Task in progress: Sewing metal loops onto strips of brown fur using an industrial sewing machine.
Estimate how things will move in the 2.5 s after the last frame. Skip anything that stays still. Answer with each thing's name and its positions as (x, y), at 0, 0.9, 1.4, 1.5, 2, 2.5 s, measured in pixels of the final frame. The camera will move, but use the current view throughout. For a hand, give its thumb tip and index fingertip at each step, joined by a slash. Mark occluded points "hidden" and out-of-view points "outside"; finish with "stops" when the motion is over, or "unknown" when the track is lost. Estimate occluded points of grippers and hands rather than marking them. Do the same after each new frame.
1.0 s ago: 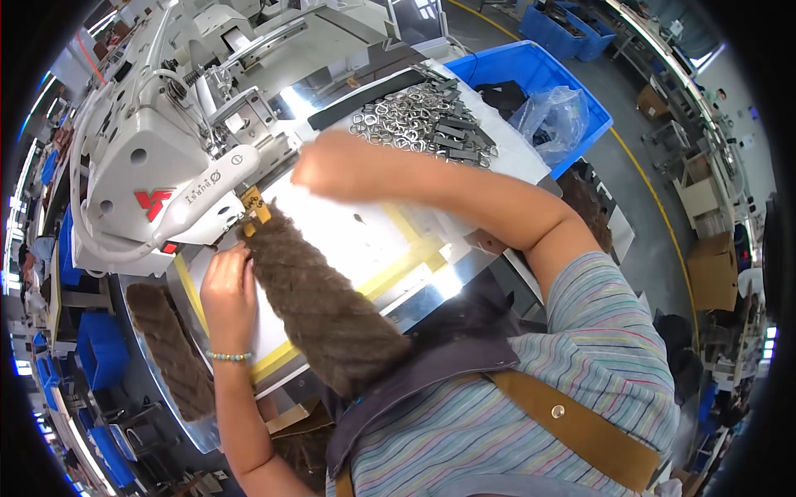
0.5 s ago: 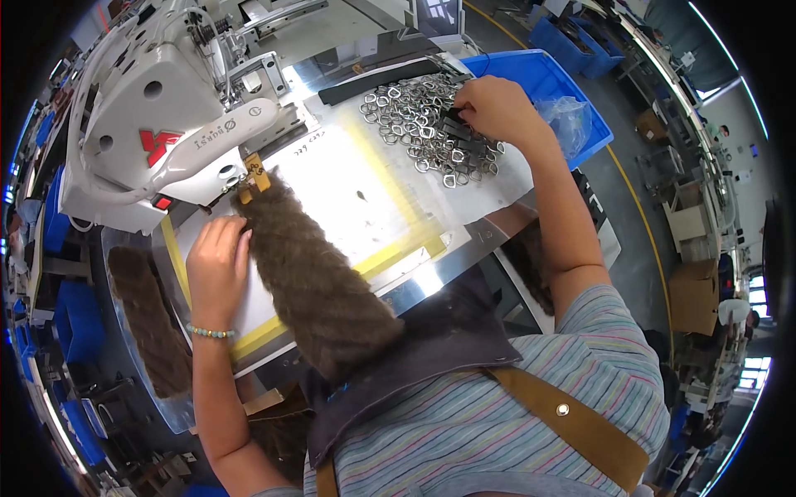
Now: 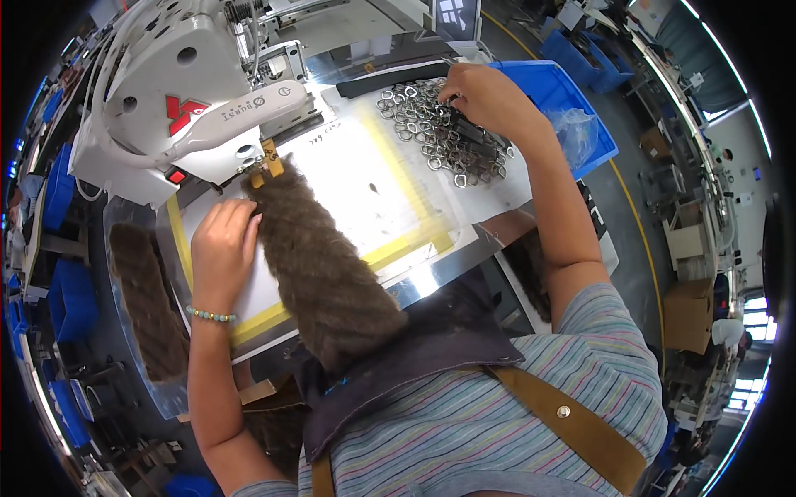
metal loop with dark strap tab: (450, 102) (287, 201) (276, 195) (267, 192) (270, 199) (272, 201)
left hand: (256, 218)/(251, 207) (280, 211)/(275, 199) (269, 205)/(268, 201) (259, 200)/(262, 194) (263, 199)/(266, 198) (264, 202)/(266, 201)
right hand: (453, 102)/(440, 93) (278, 192)/(273, 189) (288, 195)/(278, 184) (294, 186)/(282, 167) (299, 217)/(292, 213) (299, 221)/(292, 219)

